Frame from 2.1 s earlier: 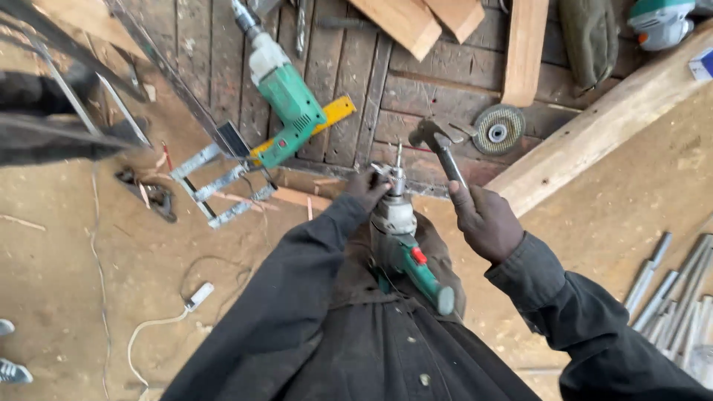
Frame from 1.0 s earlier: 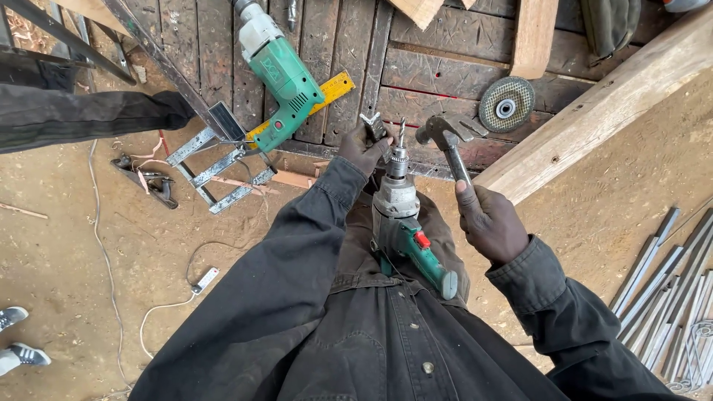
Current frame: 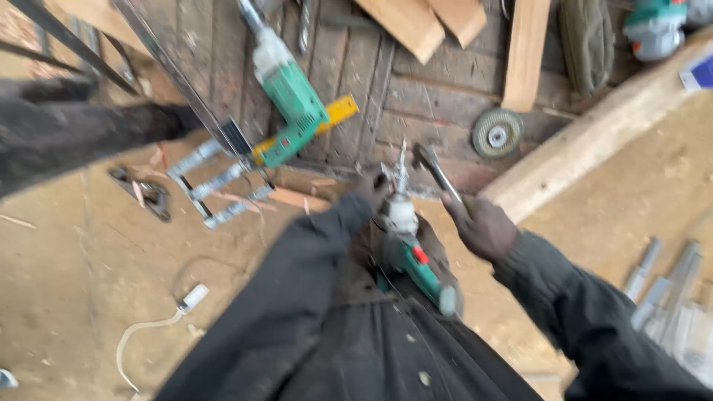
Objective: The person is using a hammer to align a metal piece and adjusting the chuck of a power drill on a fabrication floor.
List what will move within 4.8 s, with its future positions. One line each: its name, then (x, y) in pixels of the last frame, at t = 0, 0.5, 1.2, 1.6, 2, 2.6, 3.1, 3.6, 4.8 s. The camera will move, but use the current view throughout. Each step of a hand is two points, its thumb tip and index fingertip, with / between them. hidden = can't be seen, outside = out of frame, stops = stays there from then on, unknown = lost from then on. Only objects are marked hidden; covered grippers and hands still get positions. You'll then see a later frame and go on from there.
steel claw hammer: (441, 180) (474, 180) (463, 186) (477, 174) (473, 155) (479, 161) (444, 190) (465, 188) (483, 179)
short metal angle bar: (384, 177) (378, 144) (384, 149) (398, 151) (391, 144) (387, 156) (378, 161) (380, 149) (406, 152)
left hand: (395, 183)/(393, 177) (392, 153)/(390, 149) (398, 156)/(398, 152) (408, 160)/(408, 145) (399, 156)/(400, 149) (396, 160)/(392, 153) (393, 170)/(387, 163) (394, 155)/(394, 151) (409, 161)/(407, 139)
right hand: (449, 198)/(465, 228) (475, 193)/(473, 231) (468, 197)/(466, 233) (476, 198)/(467, 237) (472, 193)/(475, 224) (481, 179)/(475, 218) (443, 205)/(452, 239) (464, 201)/(464, 233) (478, 202)/(471, 238)

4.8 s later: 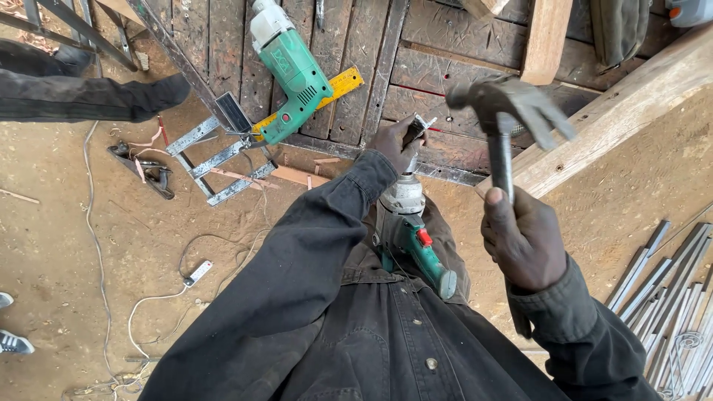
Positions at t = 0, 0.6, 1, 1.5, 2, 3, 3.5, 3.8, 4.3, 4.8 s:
steel claw hammer: (500, 163) (545, 138) (493, 181) (498, 176) (489, 180) (485, 179) (504, 159) (455, 168) (440, 179) (435, 177)
short metal angle bar: (416, 131) (371, 154) (378, 151) (373, 151) (385, 167) (386, 168) (390, 162) (399, 174) (394, 175) (389, 162)
left hand: (419, 141)/(417, 118) (385, 156)/(382, 149) (391, 145)/(384, 133) (380, 132)/(387, 136) (381, 181)/(378, 162) (381, 186)/(377, 170) (381, 188)/(377, 168) (380, 194)/(379, 170) (388, 197)/(378, 170) (379, 195)/(377, 171)
right hand: (493, 187)/(483, 224) (537, 162)/(544, 207) (494, 197)/(487, 237) (494, 194)/(490, 233) (488, 195)/(488, 233) (482, 196)/(483, 233) (483, 189)/(466, 215) (449, 178)/(460, 197) (444, 185)/(458, 200) (437, 196)/(453, 208)

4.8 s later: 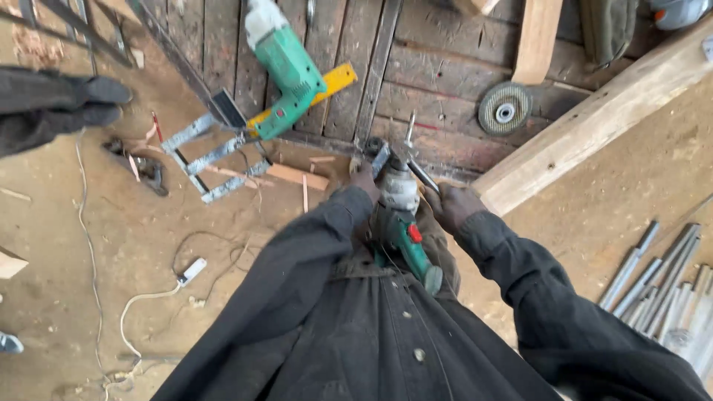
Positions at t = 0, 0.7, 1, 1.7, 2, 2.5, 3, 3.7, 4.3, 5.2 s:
steel claw hammer: (423, 177) (456, 168) (444, 170) (429, 158) (459, 160) (470, 173) (469, 174) (469, 174) (474, 177) (518, 174)
short metal angle bar: (379, 163) (385, 169) (388, 167) (354, 186) (368, 168) (349, 128) (345, 127) (344, 116) (375, 123) (396, 141)
left hand: (369, 195)/(367, 172) (377, 188)/(372, 170) (379, 194)/(370, 175) (359, 209)/(348, 200) (377, 183)/(367, 178) (353, 126)/(355, 120) (365, 112)/(345, 116) (360, 124)/(346, 101) (387, 137)/(380, 121) (406, 156)/(404, 141)
right hand: (425, 196)/(441, 208) (452, 183)/(457, 206) (446, 185)/(450, 206) (437, 181)/(451, 203) (458, 179)/(466, 200) (467, 188)/(467, 214) (467, 187)/(466, 214) (467, 190)/(468, 215) (470, 191)/(471, 218) (513, 200)/(496, 230)

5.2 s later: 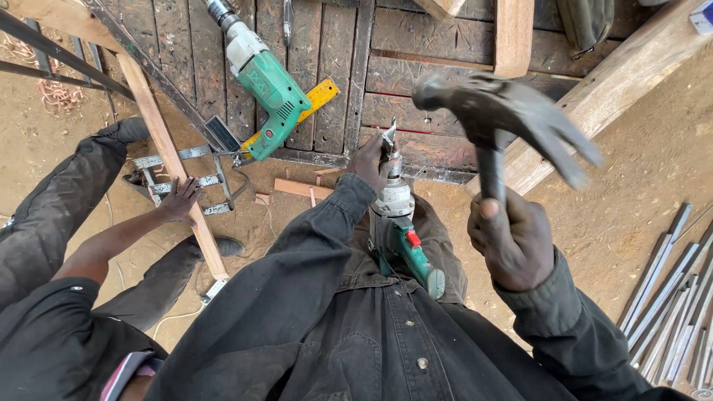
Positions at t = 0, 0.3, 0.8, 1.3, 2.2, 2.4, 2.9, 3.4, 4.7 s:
steel claw hammer: (490, 169) (438, 178) (476, 151) (471, 162) (435, 148) (526, 103) (465, 148) (453, 161) (466, 131)
short metal angle bar: (387, 144) (386, 160) (360, 147) (367, 142) (394, 154) (391, 145) (354, 151) (371, 147) (351, 147)
left hand: (398, 157)/(394, 143) (391, 181)/(394, 163) (384, 154)/(375, 141) (384, 149)/(380, 142) (398, 160)/(394, 138) (394, 158)/(389, 129) (374, 156)/(368, 149) (388, 155)/(382, 147) (371, 157)/(367, 148)
right hand: (486, 195)/(475, 226) (448, 189)/(462, 206) (477, 169)/(481, 208) (473, 180)/(477, 216) (445, 166)/(469, 188) (489, 160)/(494, 184) (472, 164)/(483, 203) (461, 177)/(474, 212) (467, 156)/(484, 191)

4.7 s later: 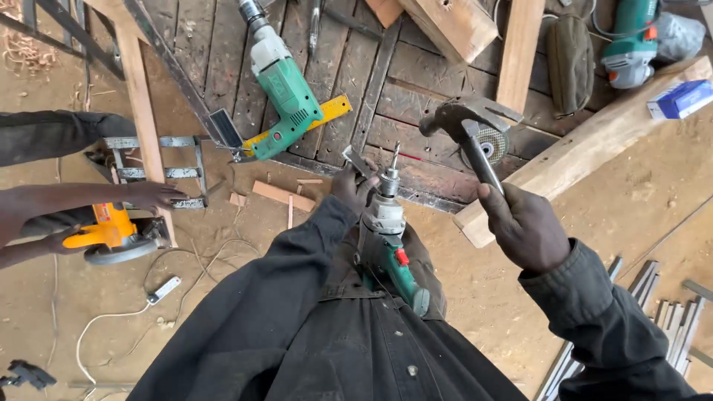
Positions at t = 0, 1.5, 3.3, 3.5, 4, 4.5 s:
steel claw hammer: (481, 166) (580, 191) (449, 208) (468, 204) stops
short metal angle bar: (359, 164) (392, 171) (401, 196) (384, 184) (352, 144) (363, 99)
left hand: (376, 177)/(373, 167) (389, 183)/(398, 163) (389, 197)/(398, 181) (383, 202)/(383, 185) (368, 155)/(356, 152) (353, 99)/(356, 89)
right hand: (480, 188)/(488, 222) (559, 233)/(526, 233) (461, 227)/(474, 246) (471, 228)/(480, 257) (465, 230)/(465, 259) (467, 226)/(466, 251)

